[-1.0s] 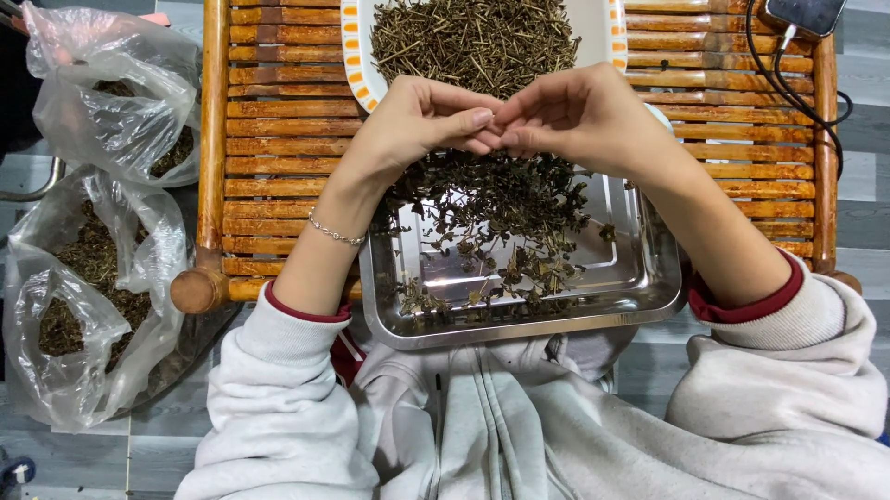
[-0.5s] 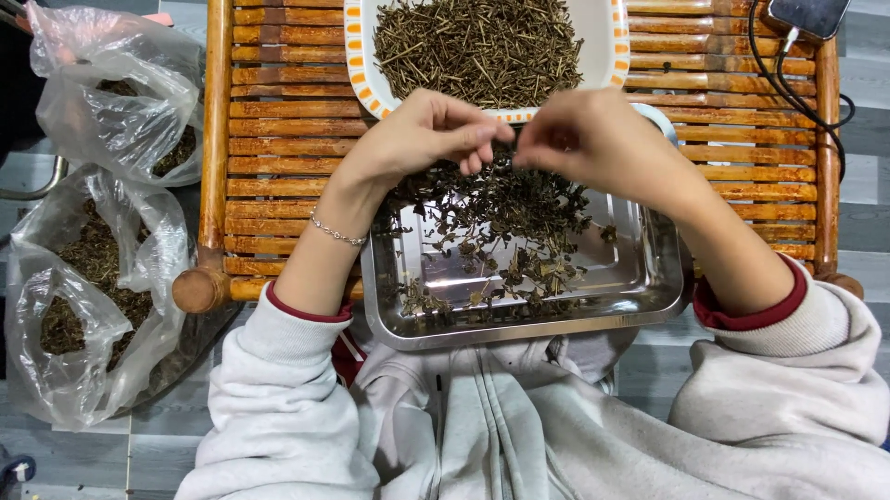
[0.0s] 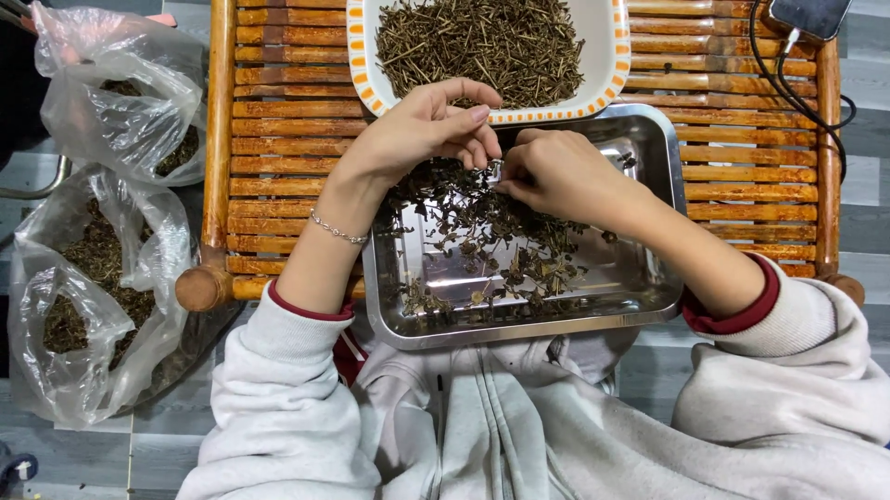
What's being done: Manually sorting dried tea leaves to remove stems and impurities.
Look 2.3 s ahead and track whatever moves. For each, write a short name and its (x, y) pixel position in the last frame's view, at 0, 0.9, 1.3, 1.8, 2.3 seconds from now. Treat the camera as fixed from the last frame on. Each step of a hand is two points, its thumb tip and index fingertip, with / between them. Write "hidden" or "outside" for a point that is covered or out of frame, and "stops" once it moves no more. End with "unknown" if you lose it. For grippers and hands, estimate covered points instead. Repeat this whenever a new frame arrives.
small dried tea stem: (496, 181) (486, 138) hidden hidden hidden
small dried tea stem: hidden hidden hidden (499, 189) (498, 165)
left hand: (489, 114)/(499, 111) (495, 108)/(511, 148) (488, 122)/(511, 121) (485, 111)/(511, 105) (481, 84)/(514, 116)
right hand: (501, 191)/(510, 180) (495, 135)/(490, 133) (506, 190)/(512, 189) (511, 194)/(513, 192) (507, 170)/(502, 163)

